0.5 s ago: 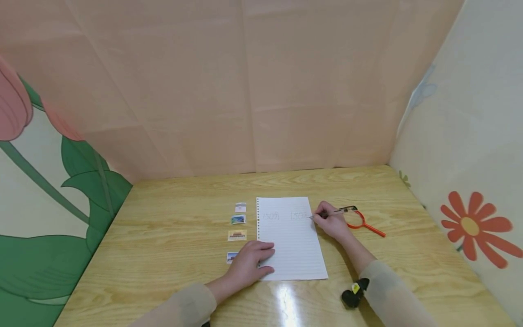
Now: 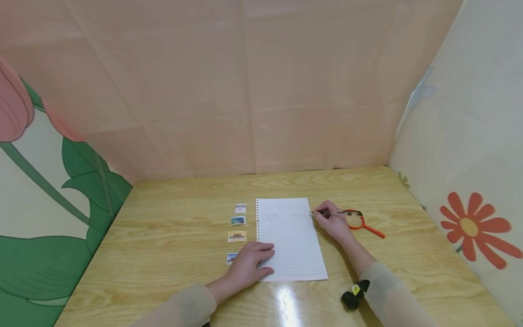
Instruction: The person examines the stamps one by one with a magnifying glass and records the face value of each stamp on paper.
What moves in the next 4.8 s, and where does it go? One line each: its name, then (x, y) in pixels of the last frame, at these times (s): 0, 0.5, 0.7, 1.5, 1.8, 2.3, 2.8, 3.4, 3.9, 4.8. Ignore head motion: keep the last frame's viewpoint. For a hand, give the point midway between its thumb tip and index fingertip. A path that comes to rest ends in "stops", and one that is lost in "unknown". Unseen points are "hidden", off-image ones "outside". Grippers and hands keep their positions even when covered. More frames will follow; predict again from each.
black and clear pen: (336, 213) (336, 213) (338, 218) (327, 221) (343, 222) (383, 222) (394, 229) stops
left hand: (284, 261) (284, 261) (284, 261) (284, 261) (284, 261) (284, 260) (284, 261) (284, 261) (284, 259) (251, 220)
right hand: (326, 213) (324, 210) (326, 212) (344, 205) (351, 203) (380, 203) (393, 213) (393, 213) (383, 217) (374, 224)

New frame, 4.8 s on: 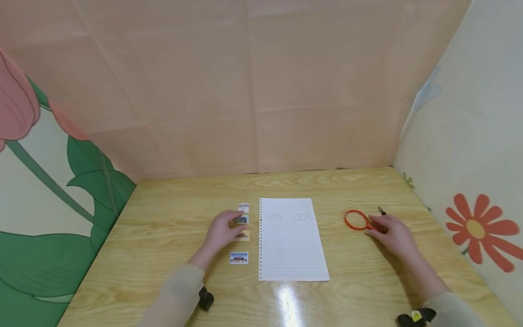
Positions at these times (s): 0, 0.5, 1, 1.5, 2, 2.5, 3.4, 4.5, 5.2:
red magnifying glass: (364, 225) (363, 225) (362, 226) (355, 227) (317, 219) (280, 219) (253, 217) stops
right hand: (378, 225) (377, 225) (375, 226) (368, 227) (330, 222) (293, 222) (266, 219) stops

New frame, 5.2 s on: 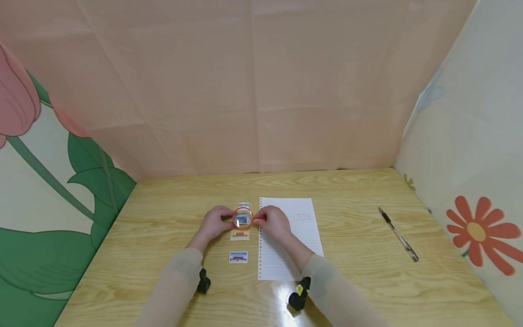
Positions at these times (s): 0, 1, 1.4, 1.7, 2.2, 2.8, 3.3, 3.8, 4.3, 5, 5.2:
red magnifying glass: (252, 217) (285, 216) (315, 217) (334, 220) (356, 222) (360, 224) stops
left hand: (245, 220) (247, 220) (247, 220) (248, 217) (272, 234) (284, 260) (286, 265) (287, 267) stops
right hand: (264, 221) (298, 219) (328, 221) (346, 224) (369, 225) (374, 226) (375, 224) (389, 215) (396, 214) stops

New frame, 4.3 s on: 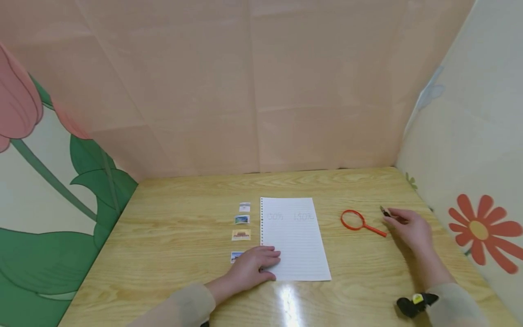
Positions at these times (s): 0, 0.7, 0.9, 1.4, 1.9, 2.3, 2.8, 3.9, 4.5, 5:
black and clear pen: (400, 232) (399, 231) (400, 231) (401, 227) (382, 224) (367, 228) (344, 230) (304, 220) (298, 227) (297, 226)
left hand: (288, 269) (288, 269) (288, 269) (288, 269) (288, 261) (283, 255) (281, 258) (282, 259) (282, 259) (285, 267)
right hand: (397, 213) (397, 215) (397, 215) (399, 212) (378, 206) (360, 212) (345, 211) (293, 220) (288, 228) (288, 228)

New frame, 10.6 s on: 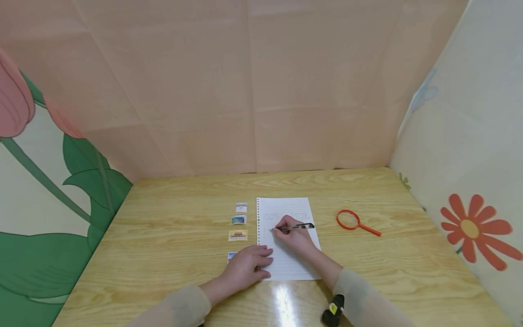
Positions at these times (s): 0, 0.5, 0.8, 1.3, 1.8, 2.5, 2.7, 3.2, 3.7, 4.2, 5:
black and clear pen: (292, 228) (293, 231) (291, 233) (296, 232) (300, 229) (298, 227) (298, 228) (300, 231) (303, 227) (299, 225) (308, 225)
right hand: (285, 230) (285, 236) (284, 237) (288, 237) (291, 235) (291, 230) (290, 232) (293, 237) (295, 233) (292, 229) (299, 229)

